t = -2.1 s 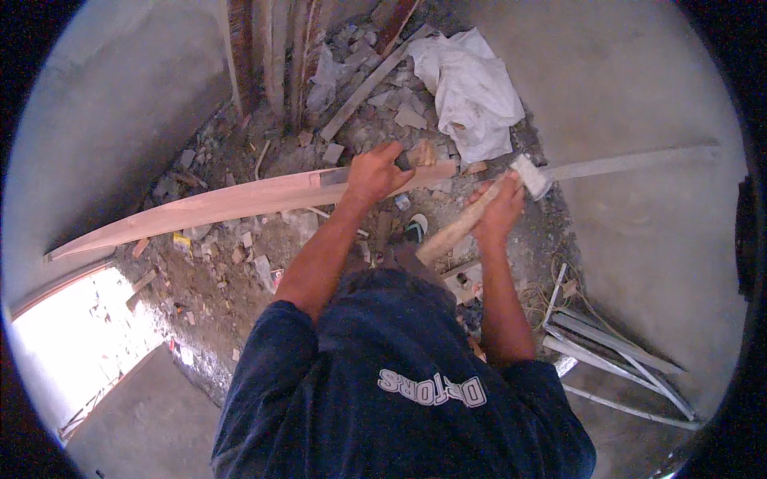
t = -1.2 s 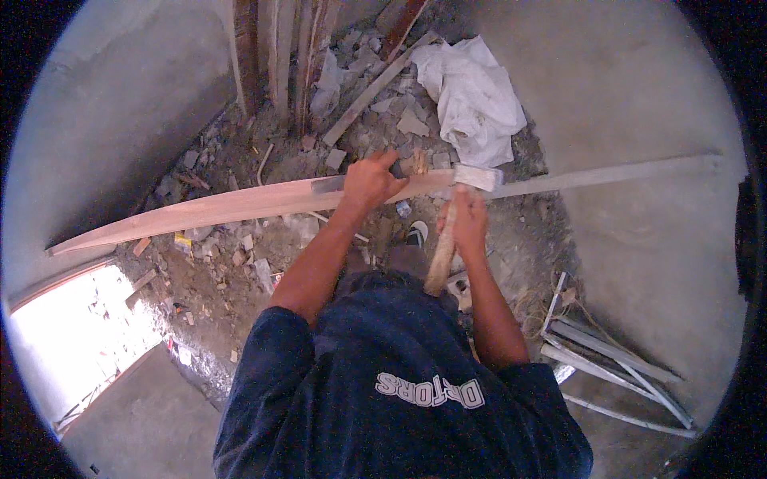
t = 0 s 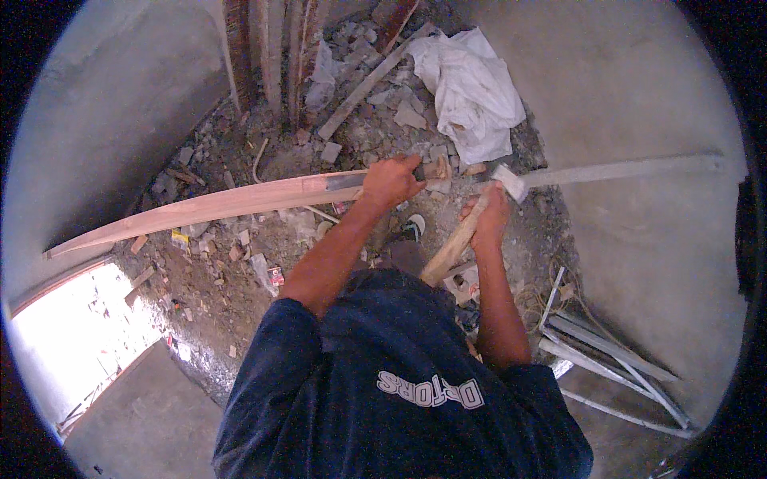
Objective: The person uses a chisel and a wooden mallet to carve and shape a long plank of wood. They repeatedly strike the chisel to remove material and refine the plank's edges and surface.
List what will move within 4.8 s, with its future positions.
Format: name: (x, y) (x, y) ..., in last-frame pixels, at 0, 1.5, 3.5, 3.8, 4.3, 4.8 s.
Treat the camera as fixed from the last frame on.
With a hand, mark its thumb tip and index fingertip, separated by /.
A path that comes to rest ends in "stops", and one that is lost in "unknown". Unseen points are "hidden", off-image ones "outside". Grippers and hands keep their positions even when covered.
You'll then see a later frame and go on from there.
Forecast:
chisel with a frayed wooden handle: (387, 176) (383, 178) (251, 179) (241, 179) (229, 196) (352, 156)
mallet with a wooden handle: (482, 213) (451, 216) (342, 164) (347, 175) (441, 135) (440, 142)
long pale wooden plank: (264, 196) (264, 196) (238, 199) (237, 201) (254, 198) (254, 198)
left hand: (422, 187)/(412, 167) (418, 186)/(411, 167) (264, 184)/(244, 182) (257, 184)/(236, 184) (209, 180)/(220, 179) (383, 155)/(358, 134)
right hand: (492, 186)/(481, 191) (452, 192)/(449, 199) (330, 171)/(333, 154) (325, 187)/(333, 164) (410, 129)/(412, 120) (420, 140)/(420, 134)

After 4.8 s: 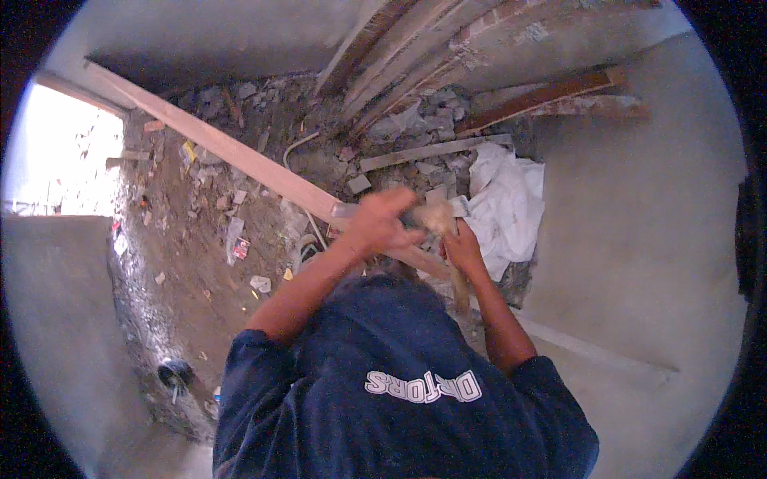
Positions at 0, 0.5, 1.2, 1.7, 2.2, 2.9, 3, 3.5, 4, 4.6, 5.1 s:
chisel with a frayed wooden handle: (393, 216) (398, 243) (393, 237) (391, 236) (389, 236) (384, 233) (382, 231) (398, 259) (402, 253) (402, 247) (403, 247)
mallet with a wooden handle: (457, 243) (443, 299) (458, 307) (437, 297) (447, 307) (440, 302) (423, 293) (438, 337) (442, 328) (459, 330) (442, 317)
left hand: (416, 232)/(410, 203) (422, 267)/(426, 246) (418, 261)/(421, 238) (413, 261)/(418, 238) (409, 261)/(413, 237) (404, 256)/(411, 232) (403, 256)/(410, 232) (413, 291)/(425, 269) (422, 284)/(429, 260) (424, 274)/(426, 252) (422, 274)/(426, 251)
right hand: (443, 232)/(446, 226) (443, 281)/(441, 281) (469, 288)/(464, 288) (452, 284)/(442, 283) (459, 289)/(448, 288) (440, 277)/(430, 281) (432, 275)/(423, 280) (460, 323)/(449, 325) (457, 311)/(446, 314) (482, 318)/(470, 316) (465, 299)/(451, 301)

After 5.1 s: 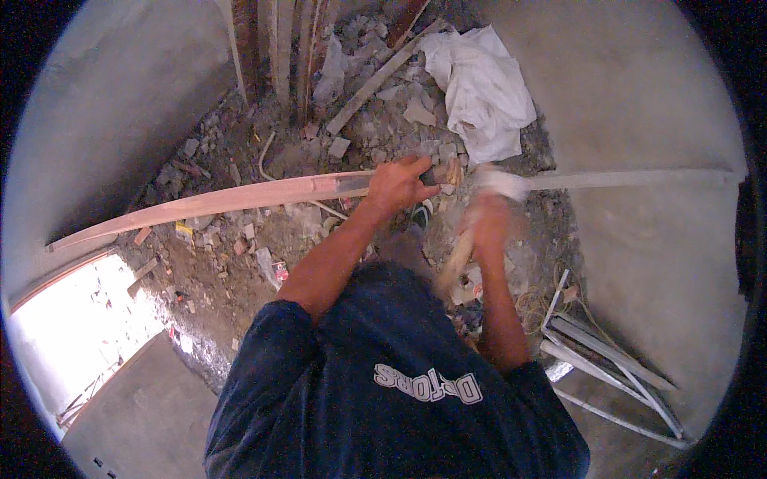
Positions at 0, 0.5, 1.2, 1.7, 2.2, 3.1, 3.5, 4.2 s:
chisel with a frayed wooden handle: (398, 178) (391, 178) (386, 177) (382, 175) (383, 176) (379, 177) (371, 174) (198, 179)
mallet with a wooden handle: (478, 222) (479, 212) (480, 215) (458, 213) (468, 214) (465, 214) (457, 207) (465, 214)
left hand: (433, 192)/(422, 168) (428, 190)/(416, 167) (422, 188)/(412, 166) (419, 183)/(407, 163) (418, 186)/(406, 166) (413, 189)/(404, 157) (408, 180)/(395, 157) (205, 157)/(204, 155)
right hand: (490, 191)/(477, 201) (483, 185)/(473, 193) (477, 186)/(465, 198) (455, 185)/(450, 198) (460, 186)/(453, 197) (454, 187)/(451, 199) (450, 183)/(446, 193) (443, 194)/(450, 195)

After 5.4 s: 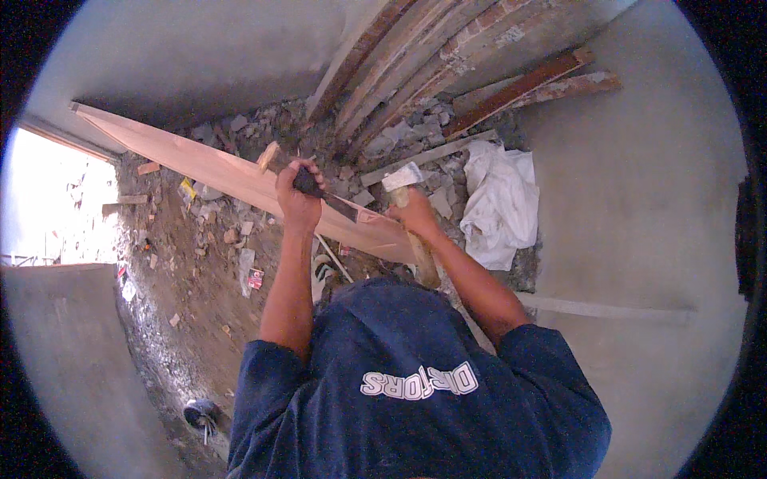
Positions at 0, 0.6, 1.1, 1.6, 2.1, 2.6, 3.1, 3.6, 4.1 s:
chisel with a frayed wooden handle: (308, 183) (323, 179) (343, 183) (347, 186) (355, 187) (414, 208) (292, 194) (257, 254) (252, 260)
mallet with a wooden handle: (412, 214) (455, 227) (456, 222) (547, 121) (462, 148) (470, 197) (469, 223) (379, 216) (384, 199)
long pale wooden plank: (259, 188) (307, 192) (307, 192) (307, 192) (307, 192) (307, 192) (307, 192) (279, 192) (260, 194)
left hand: (292, 163)/(302, 166) (310, 155)/(316, 164) (356, 171)/(349, 169) (367, 182)/(356, 173) (376, 182)/(367, 174) (421, 203)/(417, 189) (294, 171)/(289, 172) (246, 235)/(246, 238) (238, 243)/(241, 248)
right hand: (385, 212)/(396, 196) (435, 219)/(443, 211) (431, 219)/(438, 204) (473, 147)/(475, 124) (422, 164)/(426, 139) (450, 186)/(456, 181) (448, 221)/(453, 210) (369, 223)/(353, 205) (367, 215)/(365, 199)

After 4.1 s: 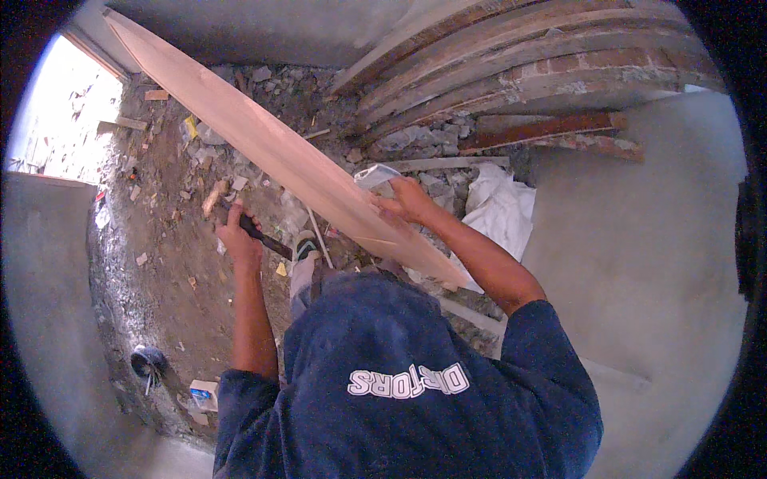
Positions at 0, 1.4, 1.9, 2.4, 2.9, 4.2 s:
chisel with a frayed wooden handle: (247, 224) (326, 170) (339, 174) (343, 177) (342, 174) (357, 186)
mallet with a wooden handle: (399, 198) (448, 231) (450, 214) (427, 188) (364, 83) (338, 118)
long pale wooden plank: (288, 159) (361, 186) stops
left hand: (237, 201)/(238, 208) (309, 149)/(308, 153) (333, 140)/(312, 140) (331, 143)/(326, 147) (336, 139)/(330, 144) (351, 156)/(339, 152)
right hand: (379, 208)/(379, 192) (427, 230)/(433, 216) (430, 213)/(437, 200) (404, 185)/(404, 175) (334, 88)/(332, 78) (335, 136)/(332, 122)

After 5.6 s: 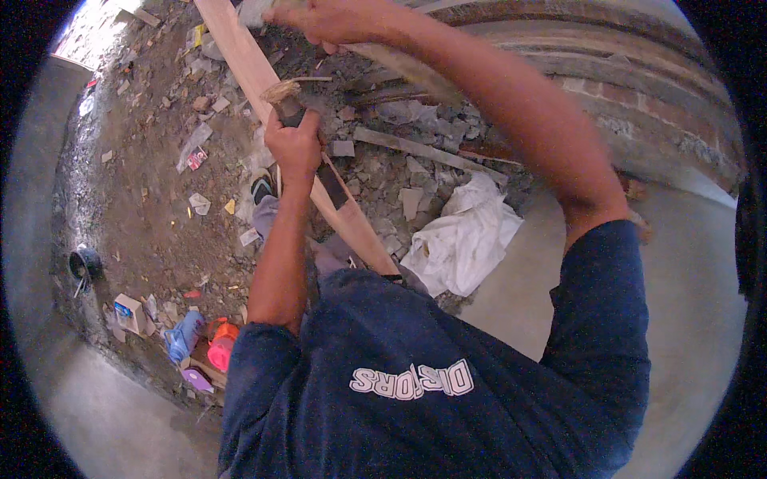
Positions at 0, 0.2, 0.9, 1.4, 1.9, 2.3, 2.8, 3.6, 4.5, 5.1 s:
mallet with a wooden handle: (330, 30) (306, 45) (411, 59) (317, 57) (359, 41) (401, 51) (412, 52) (418, 40) (300, 36) (305, 54)
right hand: (279, 51)/(298, 46) (288, 67)/(295, 55) (289, 49)/(302, 39) (293, 70)/(306, 53) (297, 54)/(291, 46) outside outside outside (286, 46)/(296, 37) (296, 71)/(305, 64)

